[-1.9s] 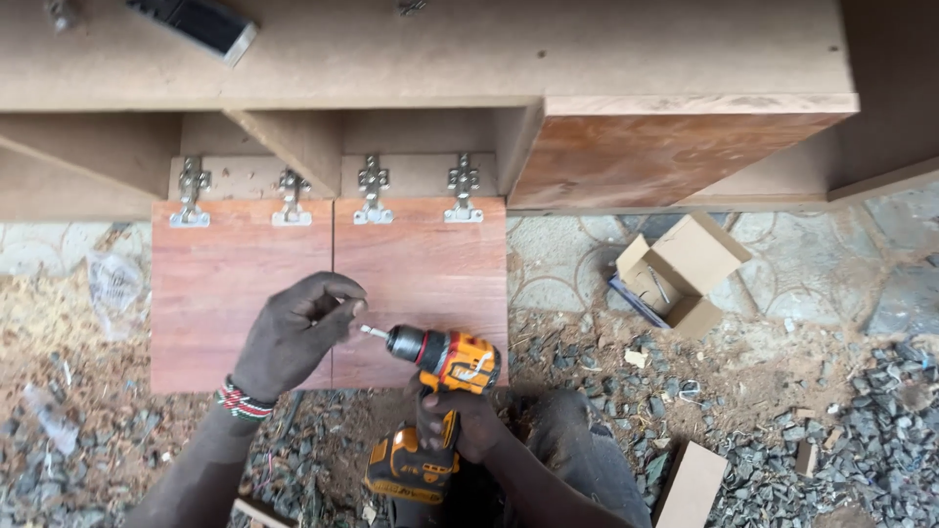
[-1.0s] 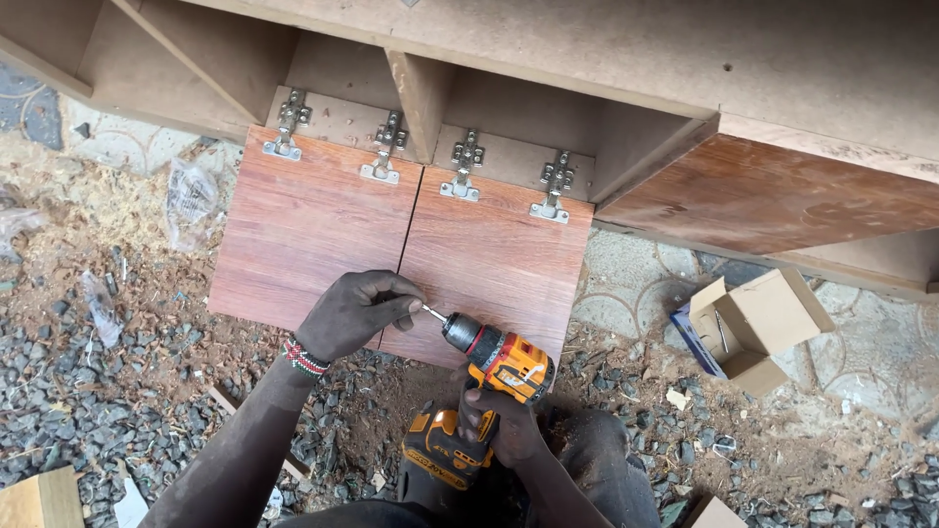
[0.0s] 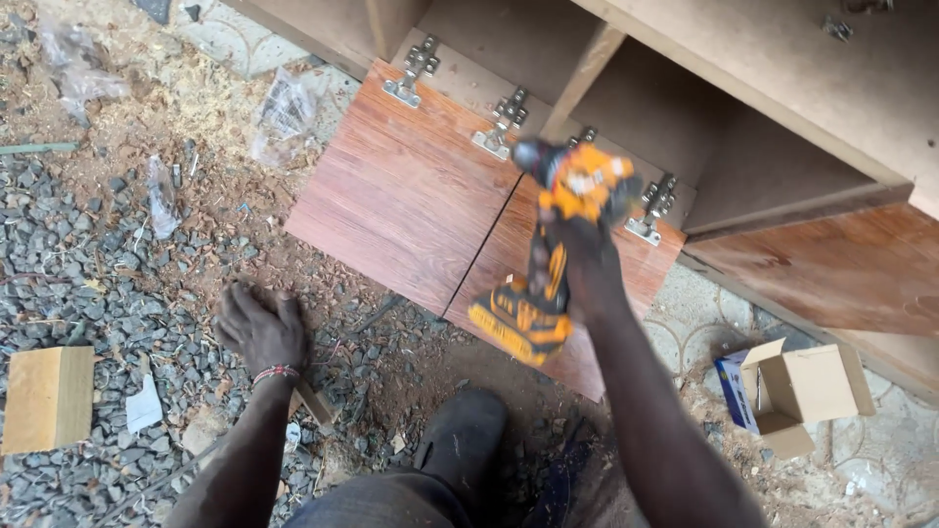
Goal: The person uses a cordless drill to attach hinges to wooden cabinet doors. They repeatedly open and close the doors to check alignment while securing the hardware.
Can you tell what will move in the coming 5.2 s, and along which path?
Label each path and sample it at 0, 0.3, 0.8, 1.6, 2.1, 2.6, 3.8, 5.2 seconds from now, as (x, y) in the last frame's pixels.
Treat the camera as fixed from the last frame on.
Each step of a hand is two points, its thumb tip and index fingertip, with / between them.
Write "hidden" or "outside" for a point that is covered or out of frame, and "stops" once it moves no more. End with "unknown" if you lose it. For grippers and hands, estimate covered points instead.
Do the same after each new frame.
orange and black cordless drill: (565, 220) (521, 80) (503, 72) (504, 81) (520, 96) (521, 100) (537, 387) (558, 392)
left hand: (281, 291)/(237, 281) (279, 294)/(245, 286) (278, 294)/(245, 283) (281, 293)/(247, 284) (284, 291)/(245, 283) (284, 291)/(245, 283) (461, 162)/(437, 125) (710, 41)/(696, 45)
right hand: (541, 207)/(539, 227) (484, 65)/(500, 91) (453, 34)/(473, 61) (436, 40)/(479, 71) (428, 43)/(466, 64) (430, 46)/(462, 65) (521, 406)/(507, 393) (541, 402)/(531, 378)

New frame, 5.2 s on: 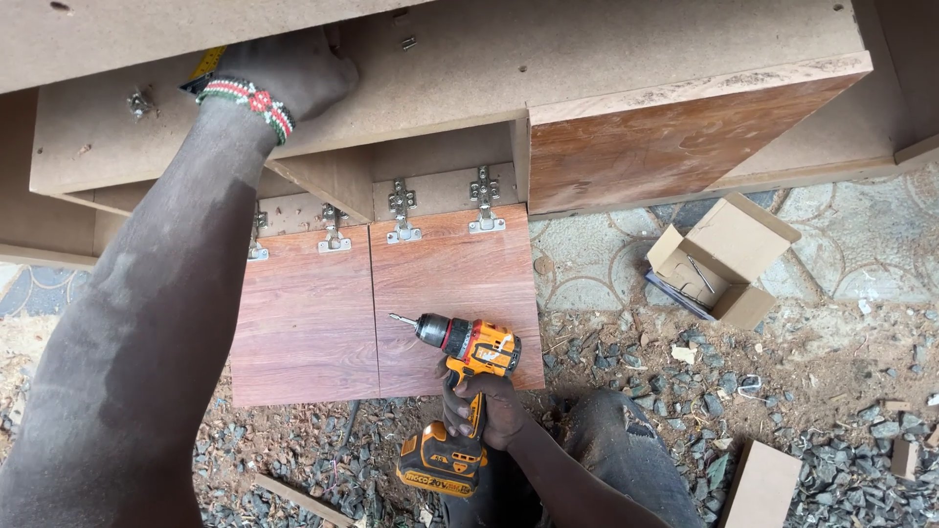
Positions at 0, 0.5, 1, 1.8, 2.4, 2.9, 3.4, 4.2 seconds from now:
orange and black cordless drill: (469, 374) (473, 364) (470, 351) (469, 355) (456, 358) (452, 349) (352, 253) (299, 179)
small screw: hidden hidden (406, 285) (393, 292) (382, 305) (378, 288) hidden hidden
left hand: (323, 62)/(309, 75) (358, 264)/(375, 260) (392, 289)/(404, 289) (386, 287)/(394, 292) (372, 300)/(383, 300) (235, 411)/(238, 417) (280, 465)/(284, 464) (286, 455)/(286, 448)
right hand: (456, 392)/(439, 378) (458, 377)/(440, 365) (454, 358)/(458, 368) (454, 366)/(437, 356) (439, 368)/(440, 376) (438, 355)/(440, 365) (329, 252)/(338, 258) (261, 173)/(291, 190)

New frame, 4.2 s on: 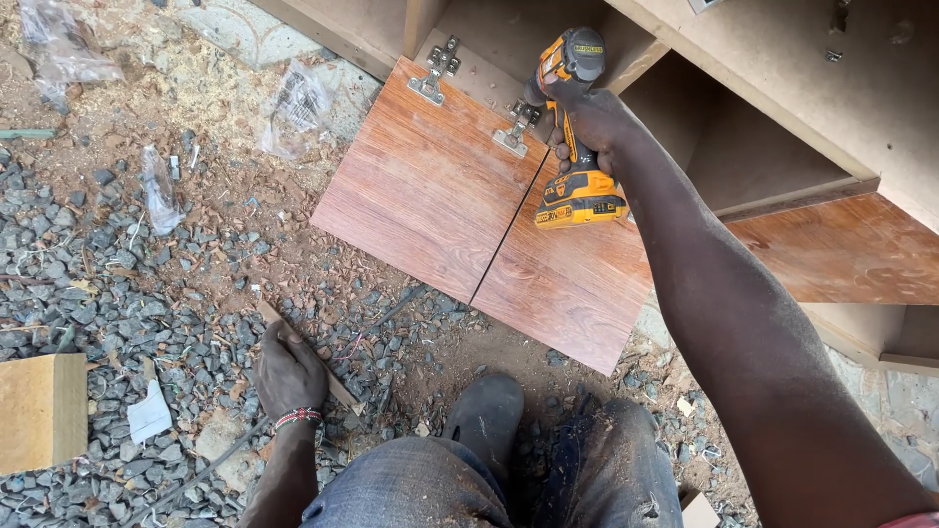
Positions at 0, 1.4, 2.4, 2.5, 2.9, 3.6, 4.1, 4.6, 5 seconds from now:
orange and black cordless drill: (572, 117) (568, 115) (565, 150) (563, 150) (562, 158) (544, 144) (554, 284) (556, 297) (566, 305)
left hand: (291, 335)/(282, 326) (290, 332)/(279, 320) (280, 335)/(272, 326) (280, 336)/(273, 327) (279, 334)/(270, 328) (237, 327)/(220, 318) (405, 205)/(408, 189) (433, 209)/(451, 196) (456, 222)/(478, 211)
right hand: (544, 83)/(551, 118) (531, 76)/(546, 116) (519, 85)/(537, 126) (518, 84)/(539, 129) (517, 88)/(539, 135) (513, 122)/(522, 159) (555, 275)/(523, 310) (563, 290)/(542, 342) (568, 313)/(522, 322)

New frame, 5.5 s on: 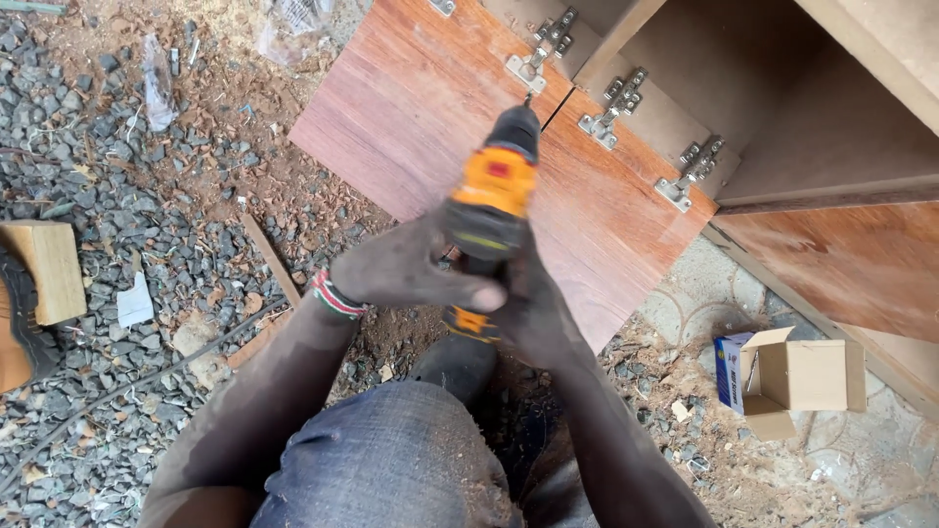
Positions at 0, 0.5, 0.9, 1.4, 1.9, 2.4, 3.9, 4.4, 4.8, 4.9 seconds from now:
orange and black cordless drill: (491, 213) (443, 101) (527, 45) (539, 28) (542, 29) (548, 25) hidden hidden hidden hidden
left hand: (505, 286)/(524, 221) (501, 108)/(485, 109) (575, 60)/(568, 64) (576, 39)/(572, 41) (574, 42)/(566, 52) (569, 48)/(565, 57) unknown
right hand: (466, 283)/(480, 217) (542, 395)/(524, 361) (569, 455)/(564, 430) (570, 456)/(563, 433) (569, 454)/(561, 432) (567, 458)/(561, 433) (575, 456)/(569, 436) (577, 453)/(574, 433) (574, 447)/(570, 428) (574, 445)/(570, 426)

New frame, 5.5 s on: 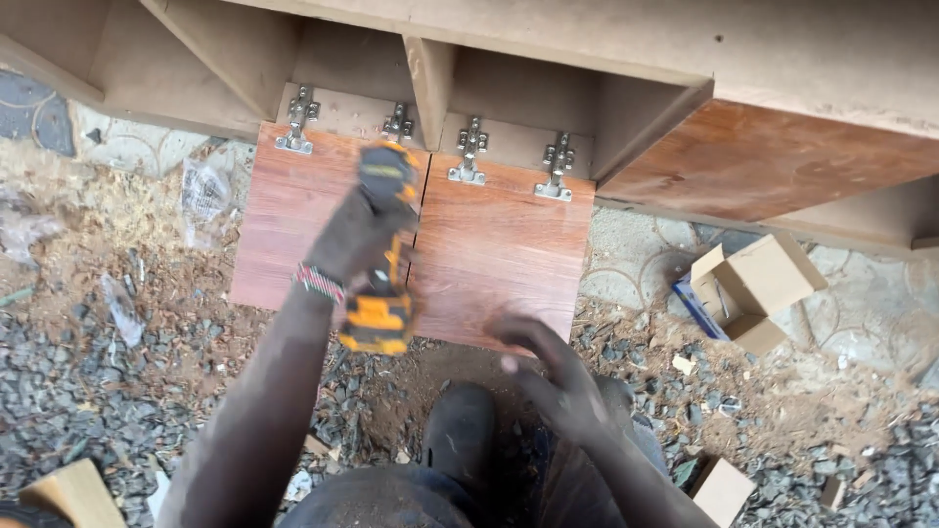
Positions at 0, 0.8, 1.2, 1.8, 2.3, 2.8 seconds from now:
orange and black cordless drill: (381, 235) (592, 323) (600, 322) (570, 317) (554, 327) (550, 328)
left hand: (406, 212)/(406, 215) (624, 18)/(602, 11) (609, 42)/(601, 44) (472, 263)/(473, 250) (457, 248)/(464, 245) (457, 251)/(462, 249)
right hand: (501, 365)/(491, 326) (597, 315)/(582, 278) (603, 317)/(588, 268) (554, 330)/(537, 309) (528, 337)/(504, 314) (525, 338)/(508, 336)

